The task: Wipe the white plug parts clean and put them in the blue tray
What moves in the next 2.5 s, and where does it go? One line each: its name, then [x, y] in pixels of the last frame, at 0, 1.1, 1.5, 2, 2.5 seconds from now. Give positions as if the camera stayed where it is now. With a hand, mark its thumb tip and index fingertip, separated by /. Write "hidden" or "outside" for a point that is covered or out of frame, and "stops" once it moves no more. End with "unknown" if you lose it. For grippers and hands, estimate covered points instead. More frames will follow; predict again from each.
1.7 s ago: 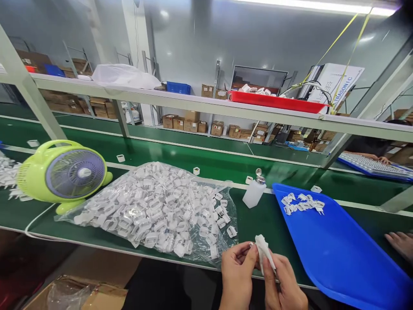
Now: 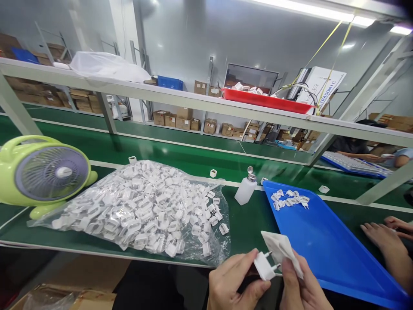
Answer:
white wiping cloth: hidden [315, 263] [262, 243] [250, 242] [251, 246]
white two-pin plug part: [264, 266] [303, 220] hidden hidden hidden
left hand: [267, 287]/[256, 250] [228, 231]/[234, 221] [235, 247]/[242, 236] [239, 246]/[249, 241] [240, 247]/[249, 242]

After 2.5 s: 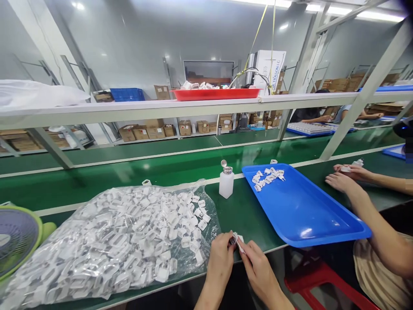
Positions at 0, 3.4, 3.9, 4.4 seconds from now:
white wiping cloth: [239, 240] [223, 236] [242, 234] hidden
right hand: [243, 251]/[233, 241] [227, 247]/[225, 226] [242, 238]/[236, 229] unknown

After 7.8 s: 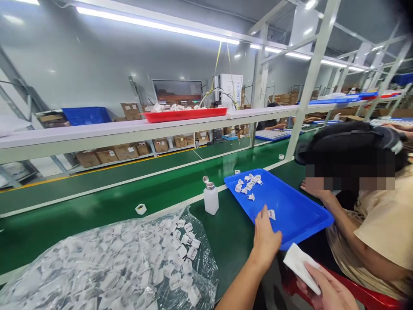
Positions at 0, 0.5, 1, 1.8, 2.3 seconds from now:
white wiping cloth: [301, 266] [269, 270] [257, 273] [232, 254] [230, 252]
white two-pin plug part: [272, 214] [274, 205] stops
left hand: [278, 233]/[267, 208] [190, 259]/[199, 252] [221, 260]/[225, 246] [222, 265]/[232, 252] [220, 267]/[231, 259]
right hand: [301, 262]/[300, 261] [269, 268]/[267, 264] [257, 268]/[253, 269] [237, 266]/[226, 257] [235, 261]/[223, 256]

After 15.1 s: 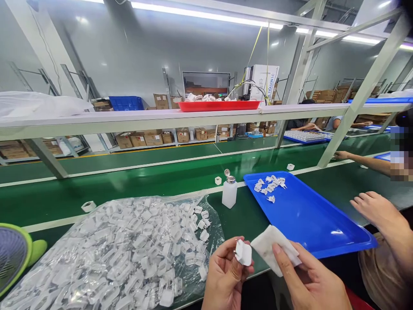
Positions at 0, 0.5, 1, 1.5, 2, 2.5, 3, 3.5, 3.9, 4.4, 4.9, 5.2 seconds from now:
white wiping cloth: [274, 248] [264, 238] [259, 241] [257, 245] [258, 248] [258, 248] [260, 252] stops
white two-pin plug part: [243, 252] [239, 238] [243, 242] [243, 249] stops
left hand: [247, 258]/[241, 239] [235, 244]/[245, 235] [238, 252]/[249, 247] [241, 253]/[243, 244] stops
right hand: [273, 253]/[271, 241] [265, 235]/[263, 240] [261, 239]/[257, 242] [256, 242]/[260, 254] [259, 255]/[268, 258] [256, 250]/[267, 253] [258, 252]/[266, 256] [259, 255]/[271, 258] [256, 251]/[269, 257] stops

